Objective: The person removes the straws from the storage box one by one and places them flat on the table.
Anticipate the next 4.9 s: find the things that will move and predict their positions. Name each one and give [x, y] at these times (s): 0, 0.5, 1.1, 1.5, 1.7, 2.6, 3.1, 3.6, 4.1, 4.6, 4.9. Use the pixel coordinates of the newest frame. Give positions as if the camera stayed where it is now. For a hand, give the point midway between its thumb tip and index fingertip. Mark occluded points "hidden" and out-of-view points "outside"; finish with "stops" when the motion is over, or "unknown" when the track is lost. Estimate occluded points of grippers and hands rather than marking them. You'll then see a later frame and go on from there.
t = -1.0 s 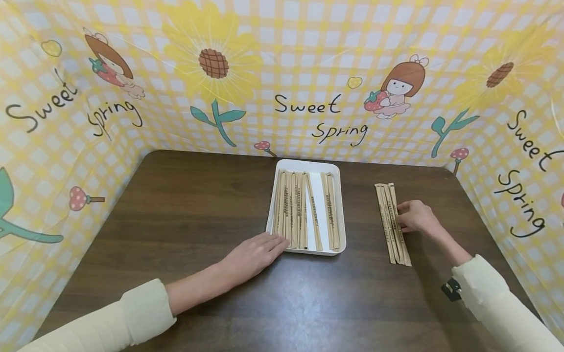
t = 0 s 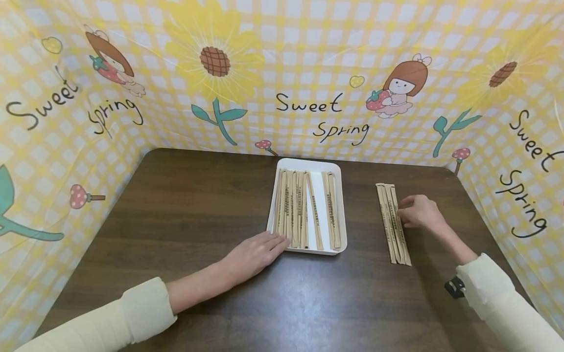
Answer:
paper-wrapped straw: [316, 210] [316, 210] [316, 210] [316, 210] [316, 210] [316, 211] [320, 207] [343, 198] [367, 204] [389, 214] [399, 221]
right hand: [387, 207] [361, 201] [333, 197] [316, 201] [310, 204] [308, 208] [313, 203] [333, 195] [358, 202] [376, 209] [386, 216]

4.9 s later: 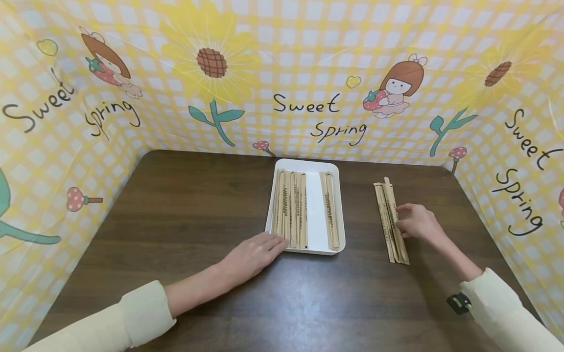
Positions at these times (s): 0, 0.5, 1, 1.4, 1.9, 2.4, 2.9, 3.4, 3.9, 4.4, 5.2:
paper-wrapped straw: [328, 209] [328, 209] [328, 209] [328, 209] [328, 209] [328, 209] [328, 209] [328, 209] [327, 210] [320, 210] [340, 199]
right hand: [384, 215] [392, 220] [392, 221] [391, 221] [387, 212] [350, 201] [323, 198] [317, 204] [318, 204] [312, 205] [327, 189]

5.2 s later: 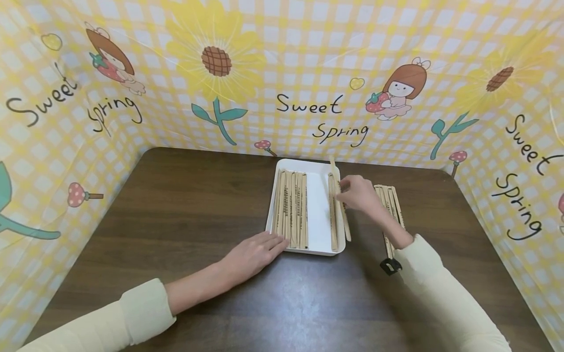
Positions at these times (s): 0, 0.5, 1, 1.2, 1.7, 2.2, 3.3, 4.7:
paper-wrapped straw: [341, 199] [374, 204] [397, 216] [404, 220] [409, 224] stops
right hand: [328, 190] [361, 195] [383, 207] [390, 211] [396, 217] [395, 219] [377, 205] [314, 203]

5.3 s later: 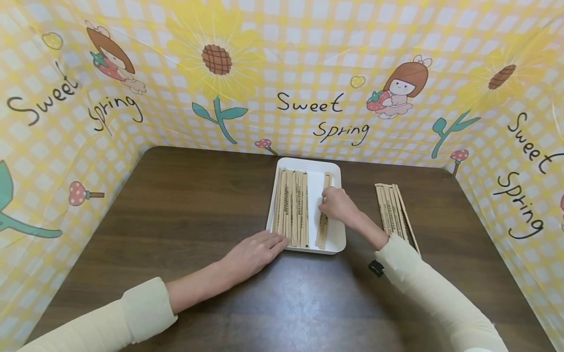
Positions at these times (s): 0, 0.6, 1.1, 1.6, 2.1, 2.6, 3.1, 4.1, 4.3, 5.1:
paper-wrapped straw: [325, 209] [323, 208] [322, 206] [331, 204] [347, 204] [381, 212] [409, 222] [419, 225] [417, 225] [414, 226]
right hand: [317, 204] [315, 203] [312, 196] [320, 194] [336, 193] [369, 203] [395, 212] [406, 215] [404, 216] [398, 213]

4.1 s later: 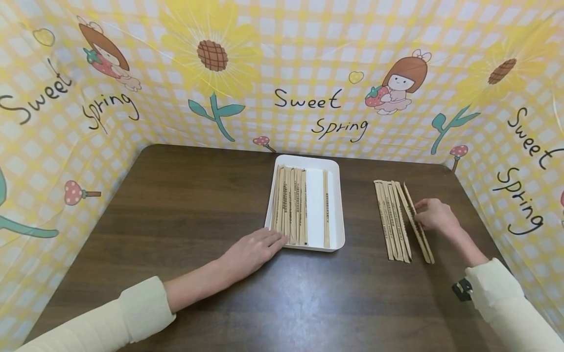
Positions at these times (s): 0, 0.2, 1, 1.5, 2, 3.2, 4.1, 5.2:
paper-wrapped straw: [326, 208] [326, 208] [326, 208] [326, 208] [326, 208] [326, 208] [330, 202] [393, 204]
right hand: [405, 212] [403, 213] [397, 210] [370, 201] [329, 197] [316, 207] [317, 197] [379, 200]

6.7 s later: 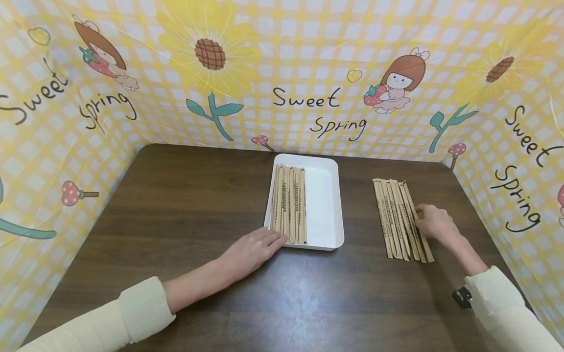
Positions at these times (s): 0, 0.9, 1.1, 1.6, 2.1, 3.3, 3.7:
right hand: [405, 213] [398, 208] [388, 206] [350, 212] [319, 233] [319, 240] [319, 240]

